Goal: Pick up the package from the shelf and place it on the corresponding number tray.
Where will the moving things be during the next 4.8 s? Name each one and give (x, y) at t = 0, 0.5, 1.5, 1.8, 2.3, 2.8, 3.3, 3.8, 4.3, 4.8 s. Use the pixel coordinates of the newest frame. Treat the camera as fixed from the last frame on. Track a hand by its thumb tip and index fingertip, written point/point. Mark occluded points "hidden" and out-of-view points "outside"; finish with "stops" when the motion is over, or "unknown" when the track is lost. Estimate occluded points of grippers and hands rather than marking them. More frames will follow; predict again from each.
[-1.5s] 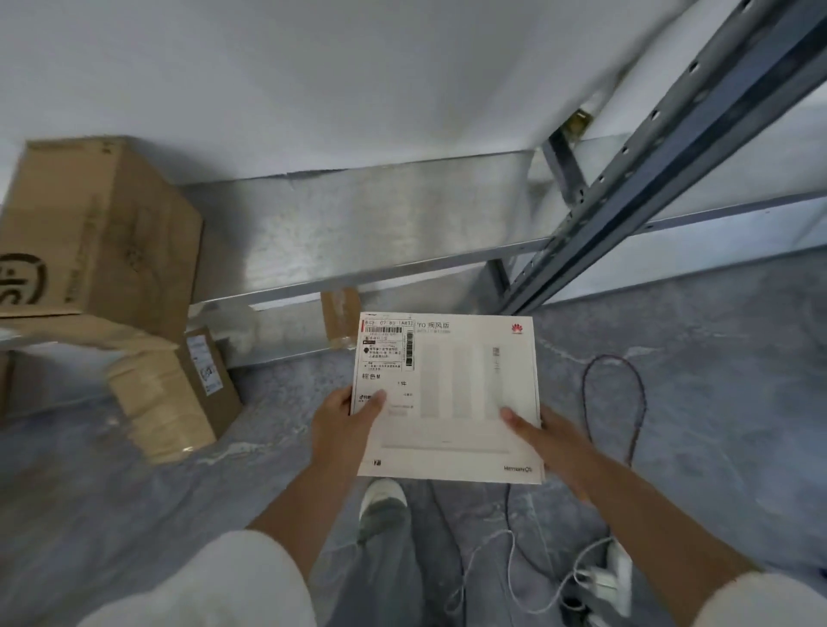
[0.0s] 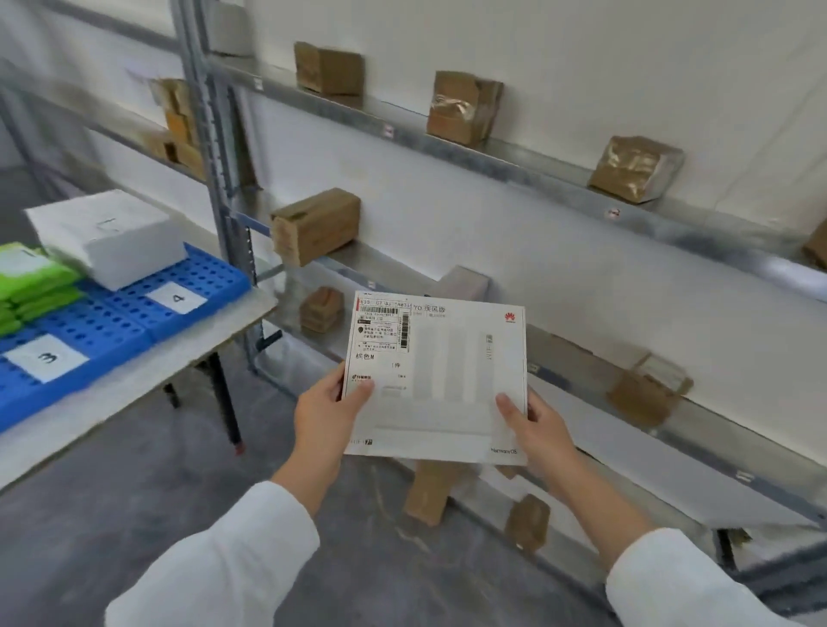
white Huawei router box: (435, 378) (284, 326) (185, 230) (148, 212) (110, 204) (112, 219) (116, 227) (115, 228) (129, 223) (129, 223)
left hand: (368, 381)/(368, 360) (187, 329)/(181, 304) (124, 214)/(104, 204) (84, 198)/(65, 189) (38, 188)/(31, 168) (51, 197)/(43, 190) (39, 225)/(75, 229) (61, 216)/(77, 225) outside outside
right hand: (501, 392)/(502, 378) (325, 318)/(327, 311) (226, 197)/(228, 198) (182, 180)/(184, 182) (133, 169)/(142, 173) (134, 178)/(139, 182) (132, 162)/(133, 196) (137, 191)/(136, 204) (25, 126)/(24, 126) outside

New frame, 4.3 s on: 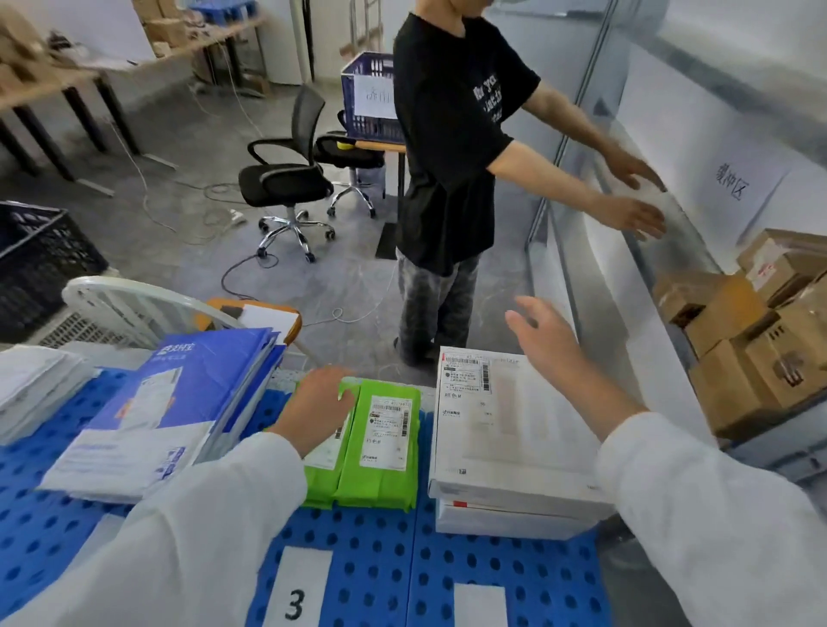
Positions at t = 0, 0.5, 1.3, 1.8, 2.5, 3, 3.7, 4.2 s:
left hand: (348, 389)/(351, 371) (303, 432)/(303, 393) (314, 435)/(296, 418) (236, 425)/(242, 384) (112, 415)/(122, 386) (137, 392)/(129, 404) (129, 394)/(116, 400) outside
right hand: (509, 311)/(513, 297) (346, 426)/(370, 398) (357, 446)/(413, 414) (268, 410)/(290, 374) (187, 404)/(222, 404) (216, 406)/(241, 408) (207, 401)/(239, 391) (65, 378)/(97, 342)

